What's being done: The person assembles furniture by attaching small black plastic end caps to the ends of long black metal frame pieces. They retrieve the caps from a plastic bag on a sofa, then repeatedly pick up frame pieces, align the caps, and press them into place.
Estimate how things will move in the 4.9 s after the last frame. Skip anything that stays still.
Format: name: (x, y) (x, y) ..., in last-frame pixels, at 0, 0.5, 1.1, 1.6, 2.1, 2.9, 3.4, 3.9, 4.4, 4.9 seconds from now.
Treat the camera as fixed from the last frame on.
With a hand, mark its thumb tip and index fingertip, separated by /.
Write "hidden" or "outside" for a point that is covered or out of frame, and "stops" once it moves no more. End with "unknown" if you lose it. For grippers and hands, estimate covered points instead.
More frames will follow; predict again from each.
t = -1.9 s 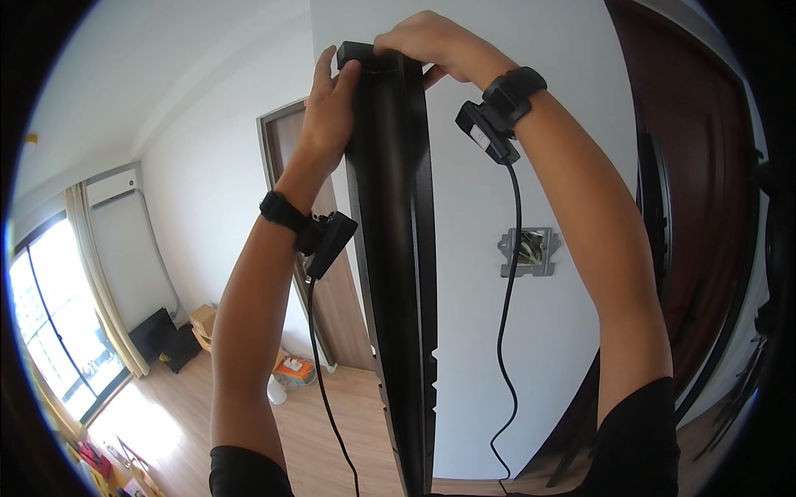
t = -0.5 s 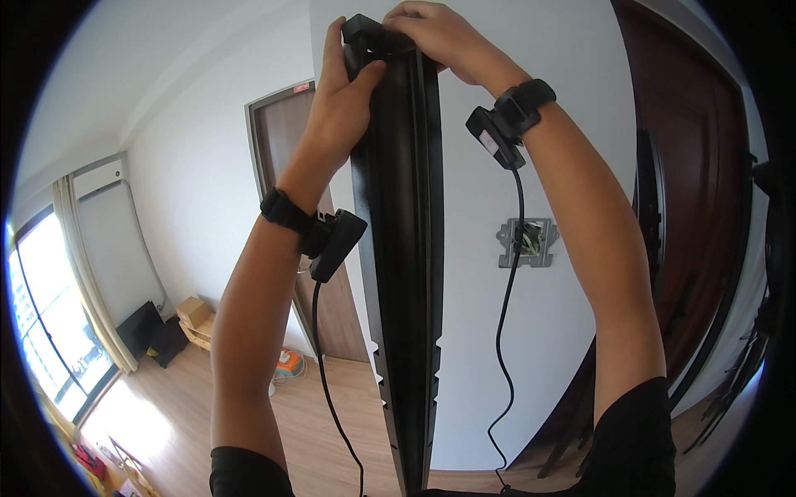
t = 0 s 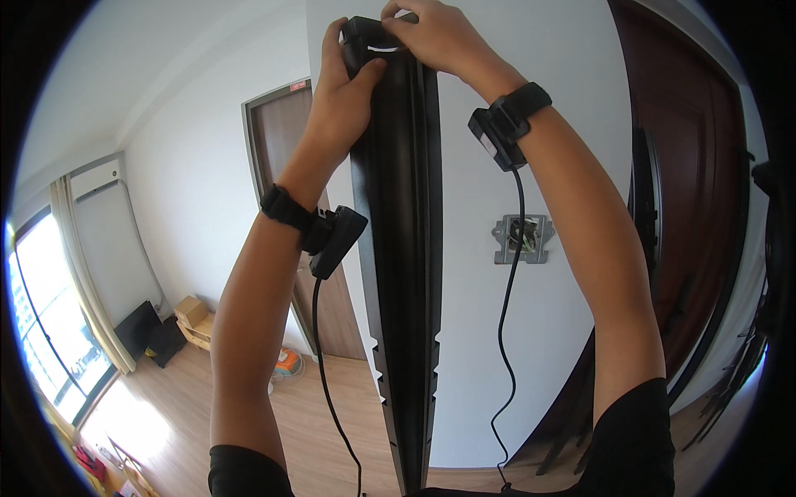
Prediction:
long black metal frame piece: (400, 261) (394, 259) (395, 260) (397, 254) (396, 253) (388, 236) (390, 238) (390, 241) (395, 239) (386, 240)
black plastic end cap: (379, 32) (369, 26) (366, 27) (368, 31) (370, 34) (376, 24) (376, 30) (375, 27) (381, 21) (371, 14)
left hand: (382, 62)/(348, 25) (370, 54)/(342, 17) (370, 53)/(342, 18) (377, 55)/(341, 22) (376, 54)/(336, 27) (355, 34)/(342, 19) (361, 43)/(341, 25) (363, 47)/(337, 26) (368, 41)/(345, 14) (355, 33)/(341, 7)
right hand: (387, 20)/(384, 20) (383, 17)/(383, 18) (378, 16)/(371, 12) (377, 15)/(365, 13) (375, 20)/(369, 19) (380, 40)/(395, 27) (378, 41)/(385, 33) (383, 31)/(397, 15) (388, 30)/(405, 11) (381, 22)/(391, 1)

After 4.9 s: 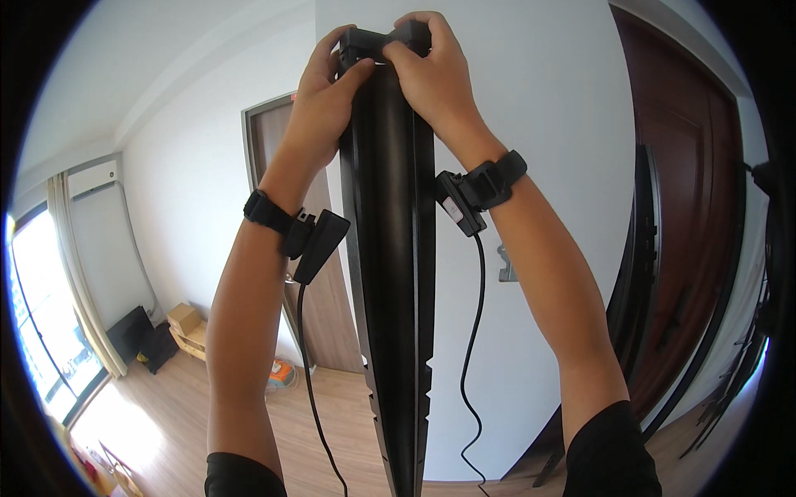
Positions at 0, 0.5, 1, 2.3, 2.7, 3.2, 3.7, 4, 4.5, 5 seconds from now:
black plastic end cap: (384, 40) (391, 43) (380, 51) (372, 49) (368, 50) (370, 46) (365, 30) (371, 19) (379, 29) (379, 32)
left hand: (368, 60)/(353, 30) (366, 41)/(357, 36) (381, 72)/(349, 34) (371, 78)/(342, 31) (365, 84)/(339, 39) (367, 83)/(341, 33) (378, 69)/(355, 31) (376, 55)/(370, 72) (370, 54)/(370, 74) (340, 22)/(353, 50)
right hand: (394, 50)/(404, 27) (399, 52)/(411, 31) (395, 65)/(405, 40) (389, 78)/(387, 39) (388, 78)/(382, 43) (391, 78)/(382, 43) (368, 25)/(385, 31) (377, 14)/(387, 21) (376, 34)/(377, 41) (375, 35)/(391, 37)

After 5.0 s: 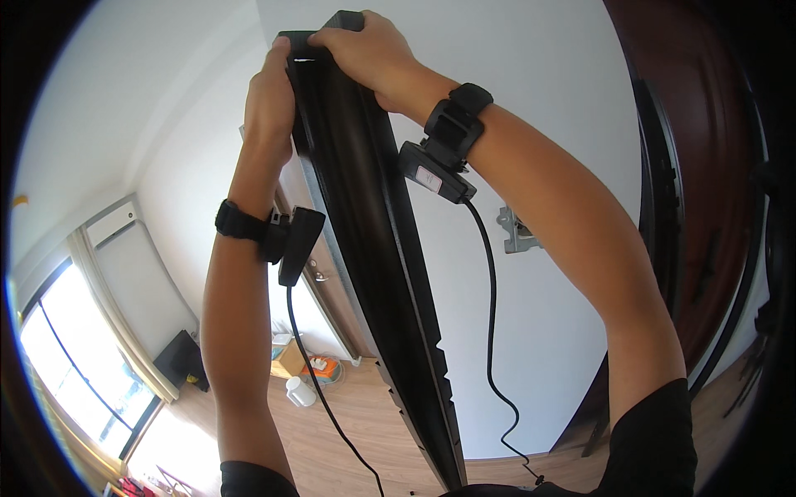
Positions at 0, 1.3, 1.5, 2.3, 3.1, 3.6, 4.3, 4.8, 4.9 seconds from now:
long black metal frame piece: (377, 263) (377, 269) (377, 271) (387, 266) (423, 239) (431, 236) (381, 264) (386, 269) (385, 270)
black plastic end cap: (320, 37) (318, 32) (317, 33) (318, 26) outside (402, 12) (341, 26) (347, 28) (336, 29)
left hand: (276, 41)/(305, 60) (260, 51)/(298, 84) (262, 46)/(300, 92) (269, 51)/(291, 17) (328, 28)/(333, 1) (384, 27)/(359, 20) (322, 86)/(339, 99) (320, 80)/(340, 92) (316, 81)/(341, 90)
right hand: (313, 43)/(337, 37) (312, 35)/(336, 29) (314, 37)/(336, 33) (322, 25)/(331, 32) (381, 0)/(360, 29) (421, 8)/(393, 6) (350, 39)/(342, 32) outside/(342, 22) outside/(330, 29)

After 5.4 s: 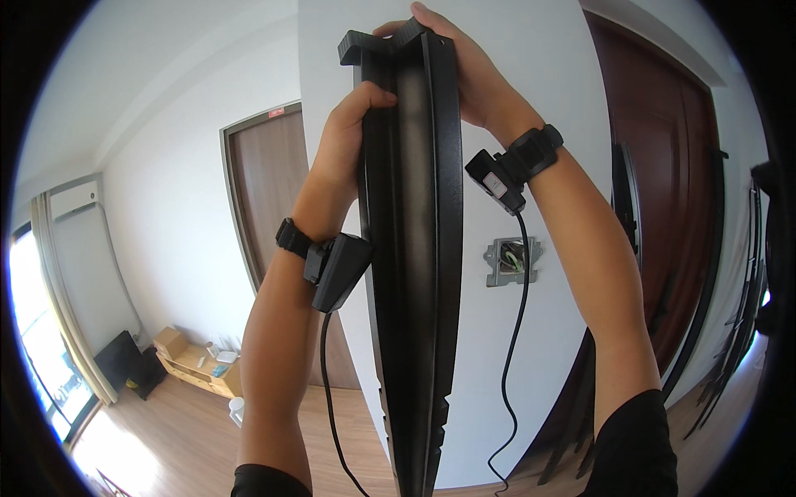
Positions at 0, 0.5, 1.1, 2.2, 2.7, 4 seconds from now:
long black metal frame piece: (414, 273) (410, 272) (408, 281) (413, 280) (429, 283) (439, 255)
black plastic end cap: (384, 43) (383, 35) (383, 29) (391, 25) (416, 29) (427, 26)
left hand: (381, 86)/(399, 99) (381, 87)/(402, 99) (378, 80)/(398, 100) (381, 79)/(390, 81) (403, 76)/(411, 63) (419, 60)/(418, 48)
right hand: (415, 10)/(372, 42) (405, 6)/(376, 36) (399, 1)/(364, 23) outside/(390, 14) (408, 50)/(428, 27) (437, 44)/(445, 24)

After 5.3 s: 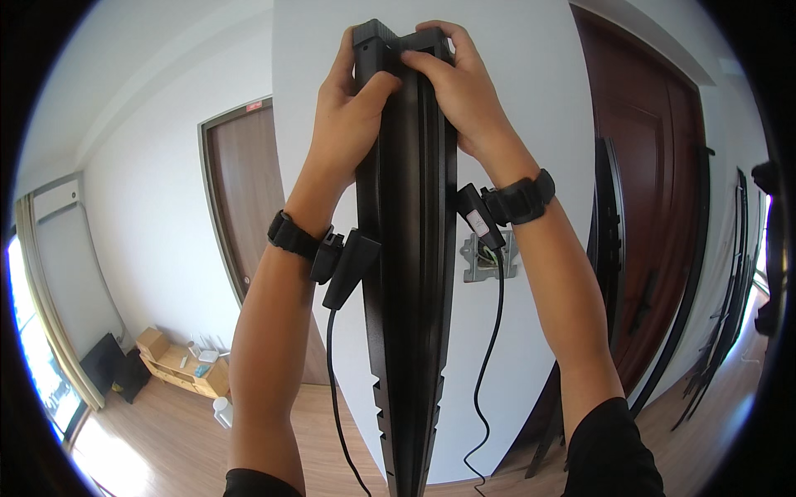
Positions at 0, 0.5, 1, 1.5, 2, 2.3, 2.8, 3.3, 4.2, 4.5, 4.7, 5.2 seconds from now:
long black metal frame piece: (408, 271) (411, 270) (406, 268) (394, 273) (380, 291) (382, 291) (383, 292) (381, 288) (386, 285) (384, 282) (390, 279) (393, 287)
black plastic end cap: (398, 40) (403, 37) (401, 39) (388, 42) (373, 37) (372, 34) (374, 37) (372, 39) (378, 36) (375, 37) (384, 33) (389, 47)
left hand: (391, 81)/(359, 35) (396, 78)/(359, 37) (391, 77)/(357, 35) (375, 82)/(342, 42) (355, 87)/(336, 38) (356, 84)/(346, 43) (356, 85)/(329, 34) (356, 83)/(338, 36) (364, 75)/(340, 34) (362, 75)/(342, 35) (367, 72)/(350, 33) (376, 83)/(358, 49)
right hand: (407, 57)/(416, 36) (396, 57)/(407, 37) (398, 65)/(414, 34) (405, 63)/(413, 46) (396, 65)/(411, 35) (395, 63)/(410, 27) (397, 68)/(414, 35) (394, 71)/(411, 30) (391, 47)/(413, 28) (392, 50)/(412, 31) (399, 51)/(418, 30) (405, 62)/(422, 44)

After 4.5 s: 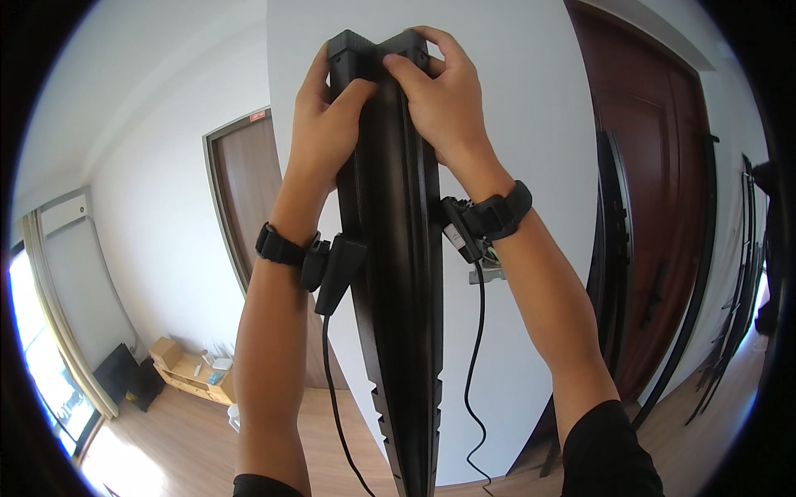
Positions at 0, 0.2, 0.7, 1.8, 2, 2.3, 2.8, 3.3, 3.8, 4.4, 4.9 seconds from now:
long black metal frame piece: (397, 273) (403, 271) (405, 278) (401, 281) (403, 278) (402, 280) (407, 282) (407, 265) (401, 262) (406, 246) (408, 248)
black plastic end cap: (377, 47) (385, 43) (390, 56) (389, 61) (392, 57) (396, 58) (400, 63) (394, 54) (390, 62) (392, 67) (394, 68)
left hand: (367, 83)/(346, 46) (372, 81)/(353, 44) (380, 91)/(361, 59) (388, 60)/(378, 60) (390, 62)/(380, 63) (391, 64)/(384, 61) (388, 67)/(389, 63) (351, 46)/(389, 51) (351, 50)/(385, 60) (353, 65)/(384, 64) (403, 75)/(385, 63)
right hand: (393, 59)/(410, 40) (399, 60)/(416, 39) (405, 70)/(420, 51) (402, 64)/(419, 69) (406, 64)/(421, 64) (407, 64)/(420, 61) (409, 69)/(428, 52) (439, 42)/(422, 49) (435, 47)/(418, 63) (439, 53)/(425, 68) (442, 63)/(429, 70)

